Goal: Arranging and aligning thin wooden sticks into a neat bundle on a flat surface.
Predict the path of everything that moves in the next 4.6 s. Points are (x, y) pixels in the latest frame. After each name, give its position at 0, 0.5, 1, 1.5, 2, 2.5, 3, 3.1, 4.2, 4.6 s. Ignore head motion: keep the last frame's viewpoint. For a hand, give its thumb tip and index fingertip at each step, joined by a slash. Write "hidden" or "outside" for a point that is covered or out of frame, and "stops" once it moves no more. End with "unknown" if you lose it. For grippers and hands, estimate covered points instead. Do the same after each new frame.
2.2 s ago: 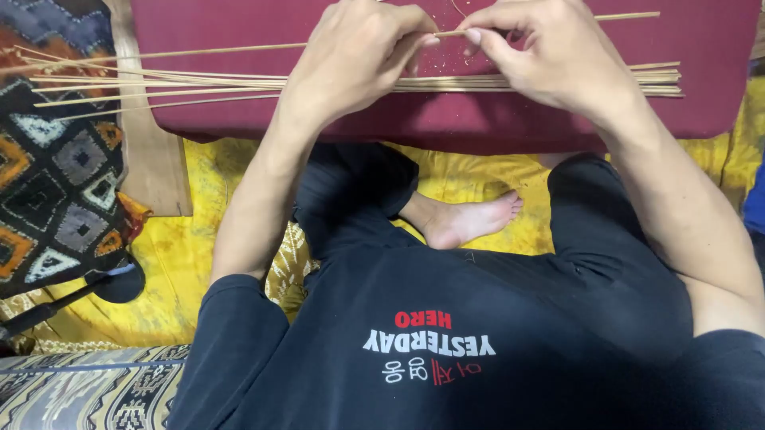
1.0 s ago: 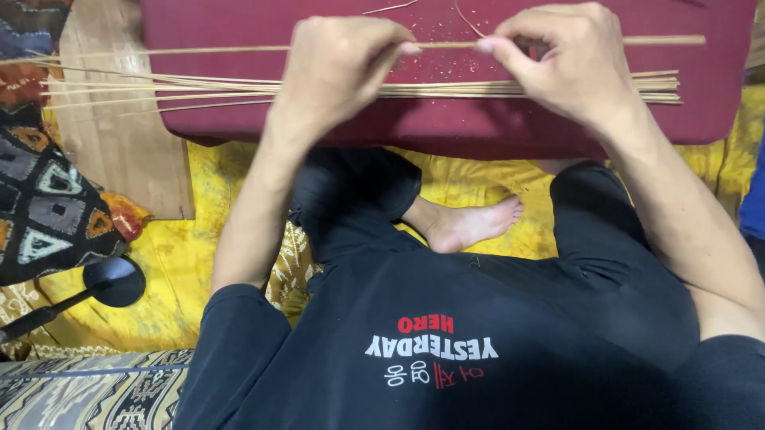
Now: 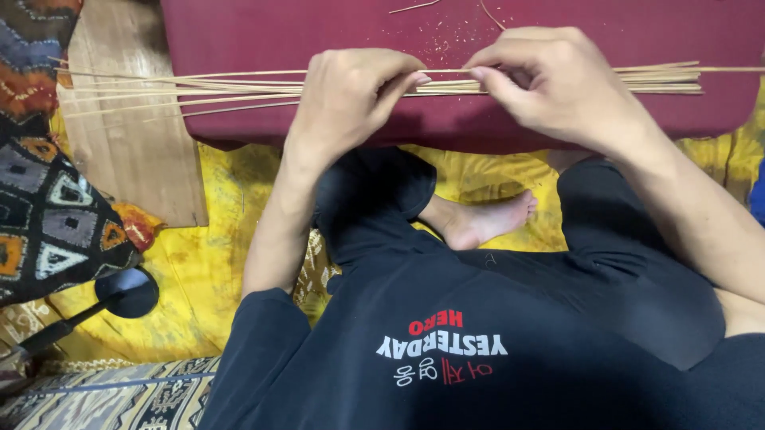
thin wooden stick: (436, 70) (444, 74) (439, 69) (440, 74) (438, 73) (437, 75) (438, 64) (437, 64) (468, 55) (462, 40)
left hand: (418, 77)/(416, 71) (420, 82)/(425, 68) (408, 71)/(402, 67) (420, 79)/(421, 75) (417, 82)/(420, 66) (411, 89)/(426, 74) (417, 74)/(424, 65) (416, 73)/(422, 66) (423, 59)/(399, 64) (408, 52)/(408, 46)
right hand: (481, 75)/(470, 68) (474, 78)/(465, 75) (486, 74)/(475, 67) (467, 80)/(461, 69) (464, 79)/(452, 71) (457, 79)/(449, 74) (471, 69)/(459, 56) (470, 68)/(459, 57) (463, 64)/(441, 50) (495, 41)/(482, 31)

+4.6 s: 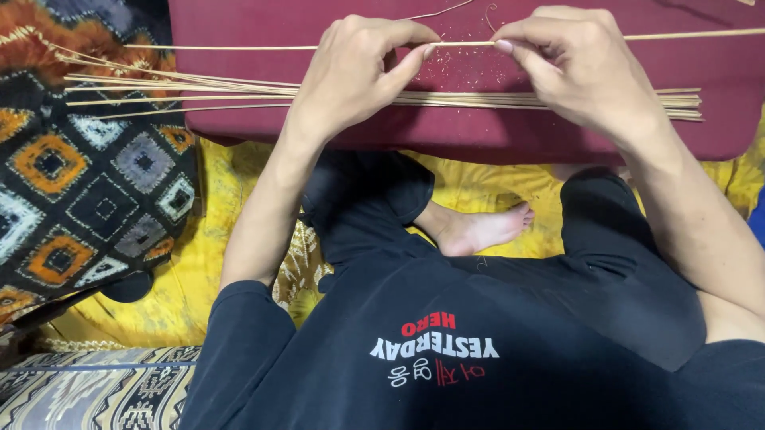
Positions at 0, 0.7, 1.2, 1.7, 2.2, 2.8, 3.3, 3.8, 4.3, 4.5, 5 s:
thin wooden stick: (478, 44) (474, 46) (461, 61) (485, 59) (518, 71) (510, 55) (509, 41) (512, 41) (498, 60) (393, 70) (305, 67)
left hand: (424, 53)/(425, 47) (437, 51)/(408, 54) (449, 61)/(421, 62) (431, 61)/(441, 52) (431, 74)/(434, 63) (424, 52)/(423, 41) (355, 29)/(356, 27) (362, 49)/(370, 33) (388, 72)/(392, 60) (413, 77)/(427, 59) (403, 71)/(409, 54)
right hand: (510, 48)/(498, 37) (501, 52)/(489, 42) (483, 65)/(466, 53) (484, 61)/(475, 53) (479, 70)/(470, 66) (484, 58)/(475, 48) (522, 49)/(512, 38) (539, 47)/(517, 31) (522, 63)/(509, 54) (480, 76)/(469, 60) (504, 68)/(488, 53)

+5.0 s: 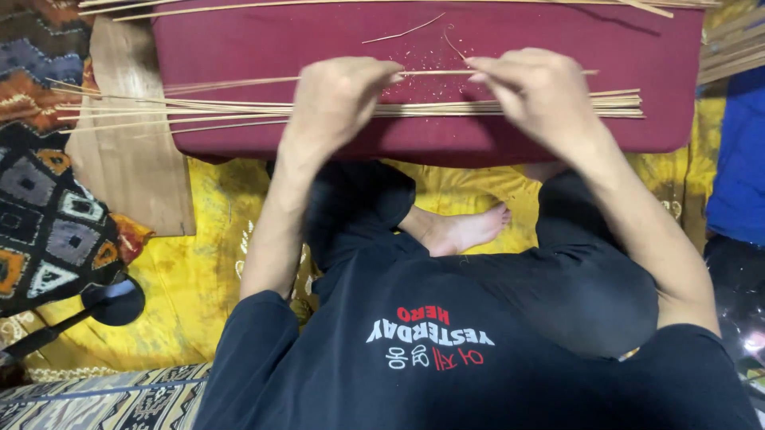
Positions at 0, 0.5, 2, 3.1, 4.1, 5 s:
thin wooden stick: (293, 79) (306, 80) (203, 111) hidden hidden hidden
small bundle of thin wooden sticks: (353, 110) (353, 110) (353, 110) (377, 105) (406, 116) (436, 104)
left hand: (390, 82)/(396, 67) (385, 79)/(392, 67) (445, 82)/(447, 74) (387, 111)/(389, 100) (400, 125)/(397, 107) (432, 110)/(402, 100)
right hand: (487, 79)/(472, 65) (514, 72)/(504, 60) (479, 90)/(473, 52) (507, 104)/(513, 100) (493, 114)/(482, 91) (654, 70)/(628, 30)

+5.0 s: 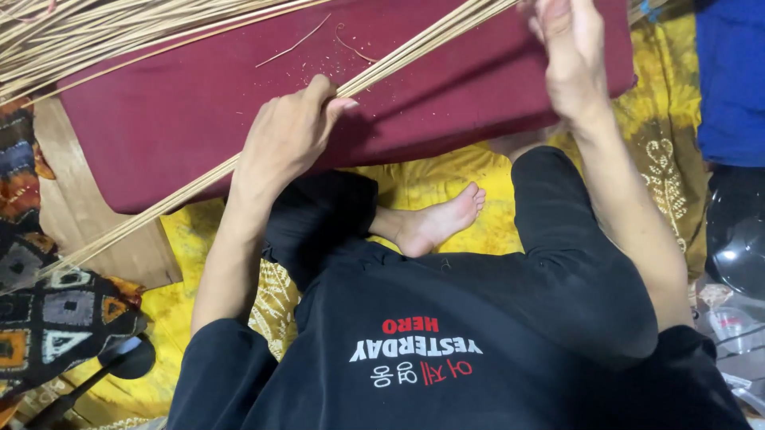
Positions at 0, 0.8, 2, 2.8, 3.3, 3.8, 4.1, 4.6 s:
small bundle of thin wooden sticks: (313, 112) (296, 130) (275, 105) (275, 113) (282, 110) (269, 116) (283, 122) (283, 122)
left hand: (352, 104)/(321, 100) (373, 105)/(339, 102) (322, 98)/(320, 74) (304, 109)/(302, 101) (311, 115)/(307, 86) (316, 105)/(308, 82) (321, 71)/(312, 74) (316, 55)/(303, 28)

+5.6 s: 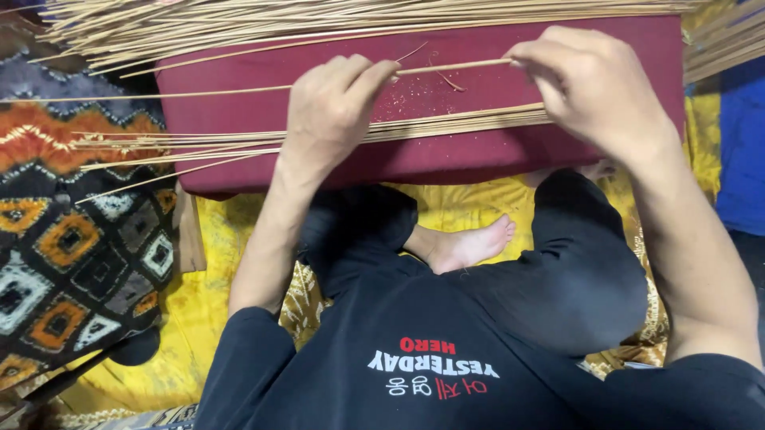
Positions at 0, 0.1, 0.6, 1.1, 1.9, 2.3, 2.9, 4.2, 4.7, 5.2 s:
thin wooden stick: (227, 92) (217, 102) (206, 134) (206, 128) (228, 114) (283, 104) (342, 95) (512, 99) (564, 104) (594, 116)
left hand: (392, 71)/(394, 59) (416, 85)/(416, 74) (414, 93)/(412, 84) (420, 95)/(407, 101) (404, 95)/(392, 100) (401, 97)/(391, 96) (393, 91)/(384, 88) (398, 108)/(397, 99) (390, 104)/(394, 94) (393, 116)/(397, 104)
right hand: (532, 69)/(511, 52) (504, 91)/(482, 75) (503, 81)/(493, 75) (482, 93)/(465, 84) (477, 97)/(471, 92) (477, 96)/(468, 92) (484, 89)/(474, 83) (459, 102)/(453, 100) (460, 103)/(455, 100) (448, 111)/(443, 111)

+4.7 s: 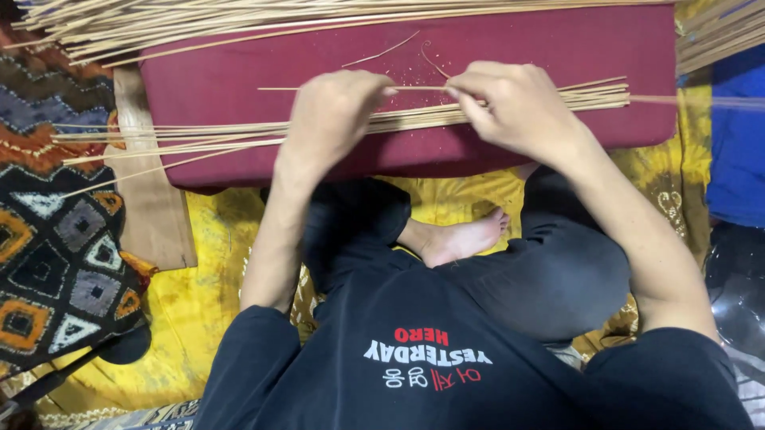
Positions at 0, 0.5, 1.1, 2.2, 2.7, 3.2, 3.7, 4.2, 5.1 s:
thin wooden stick: (562, 96) (592, 107) (606, 130) (540, 118) (509, 87) (468, 84) (453, 103) (411, 74) (368, 91)
left hand: (387, 97)/(391, 86) (389, 109)/(394, 96) (361, 99)/(365, 94) (352, 87)/(369, 79) (316, 64)/(331, 54) (352, 76)/(362, 69) (396, 111)/(406, 100) (354, 85)/(362, 77) (379, 91)/(389, 87)
right hand: (458, 95)/(452, 93) (445, 104)/(440, 104) (416, 107)/(411, 112) (449, 106)/(435, 103) (470, 86)/(462, 79) (461, 87)/(453, 87) (441, 105)/(438, 110) (470, 80)/(460, 74) (452, 95)/(441, 97)

